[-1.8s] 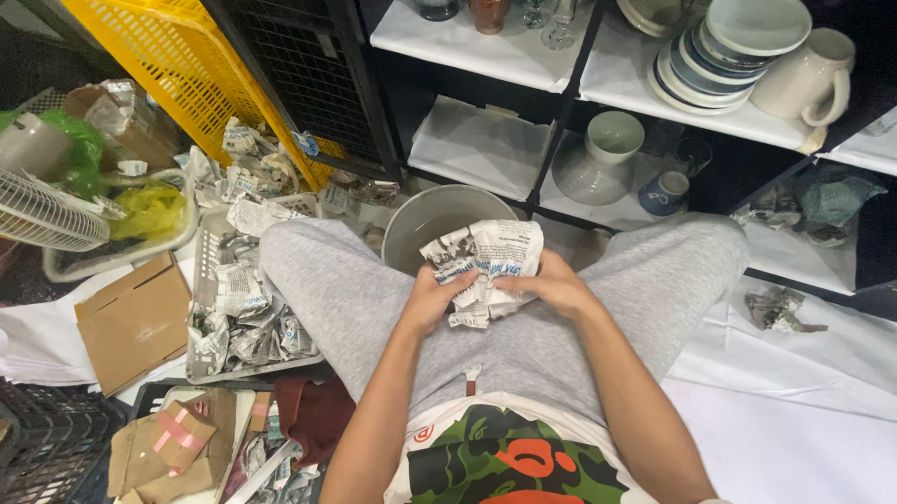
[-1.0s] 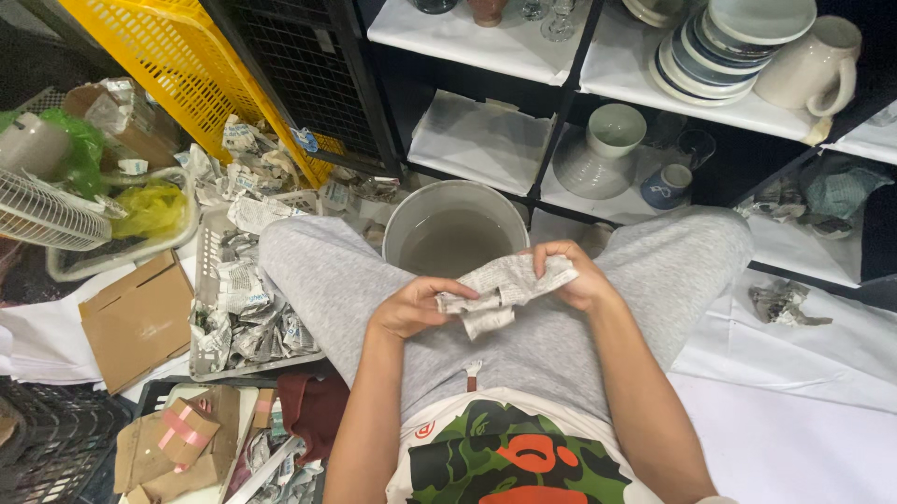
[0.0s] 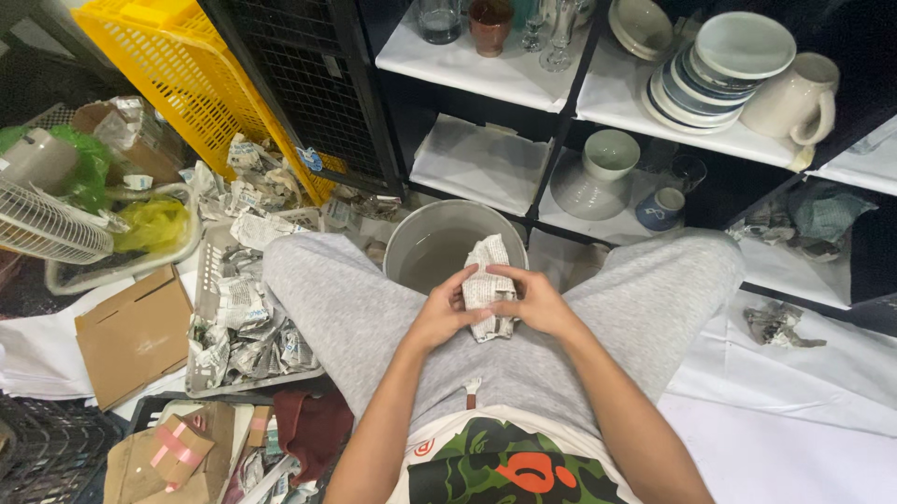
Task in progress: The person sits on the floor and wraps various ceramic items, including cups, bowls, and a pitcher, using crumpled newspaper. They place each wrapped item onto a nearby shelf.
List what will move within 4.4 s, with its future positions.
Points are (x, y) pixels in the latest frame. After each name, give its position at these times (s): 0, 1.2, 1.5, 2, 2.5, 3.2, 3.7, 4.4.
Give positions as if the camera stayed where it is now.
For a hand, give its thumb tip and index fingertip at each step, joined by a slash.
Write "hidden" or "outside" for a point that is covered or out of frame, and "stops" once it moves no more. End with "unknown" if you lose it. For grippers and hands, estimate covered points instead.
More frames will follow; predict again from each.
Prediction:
crumpled newspaper sheet: (489, 287) (488, 299) (480, 296) (492, 277) (484, 238) (480, 246) (476, 243) (238, 342)
left hand: (486, 312)/(480, 269) (470, 294)/(476, 280) (471, 297)/(467, 274) (484, 289)/(479, 278) (480, 258)/(480, 229) (478, 248)/(477, 248) (469, 240)/(471, 238) (233, 348)/(227, 340)
right hand: (493, 310)/(485, 273) (515, 302)/(491, 293) (499, 312)/(481, 295) (500, 263)/(503, 249) (486, 256)/(484, 211) (481, 251)/(478, 249) (485, 243)/(490, 254) (456, 316)/(443, 313)

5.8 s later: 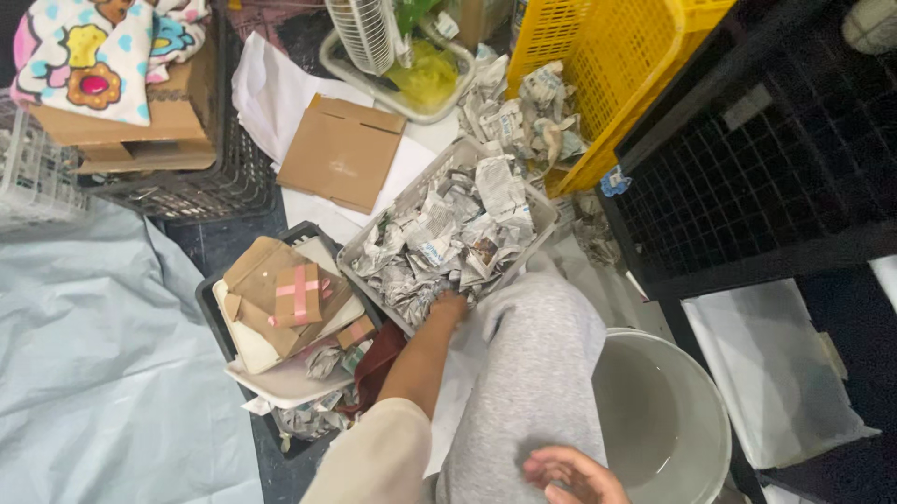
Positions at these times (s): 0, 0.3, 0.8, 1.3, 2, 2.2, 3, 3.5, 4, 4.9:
left hand: (462, 321)/(459, 307) (463, 284)/(459, 282) (501, 230)/(500, 223) (818, 469)/(833, 457) outside outside outside outside outside outside
right hand: (549, 488)/(541, 457) (579, 487)/(568, 456) outside/(700, 495) outside outside outside outside outside outside outside

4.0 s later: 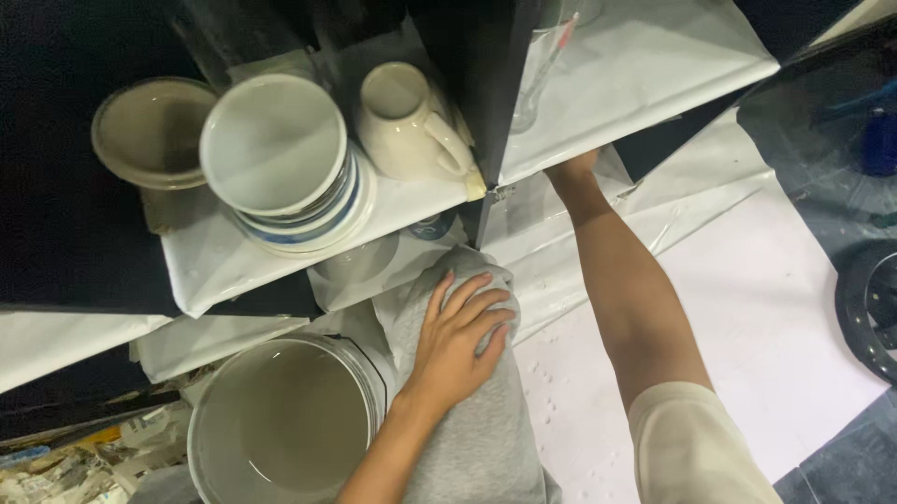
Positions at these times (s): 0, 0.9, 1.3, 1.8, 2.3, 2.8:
teal ceramic cup wrapped in newspaper: hidden (434, 340) (295, 459) outside outside outside
left hand: (502, 330)/(510, 320) (459, 390)/(423, 316) (317, 488)/(284, 437) outside/(302, 487) outside/(310, 486) outside/(307, 475)
right hand: (562, 110)/(558, 92) (433, 394)/(457, 324) (453, 381)/(436, 324) (369, 495)/(356, 410) (328, 492)/(323, 470) outside

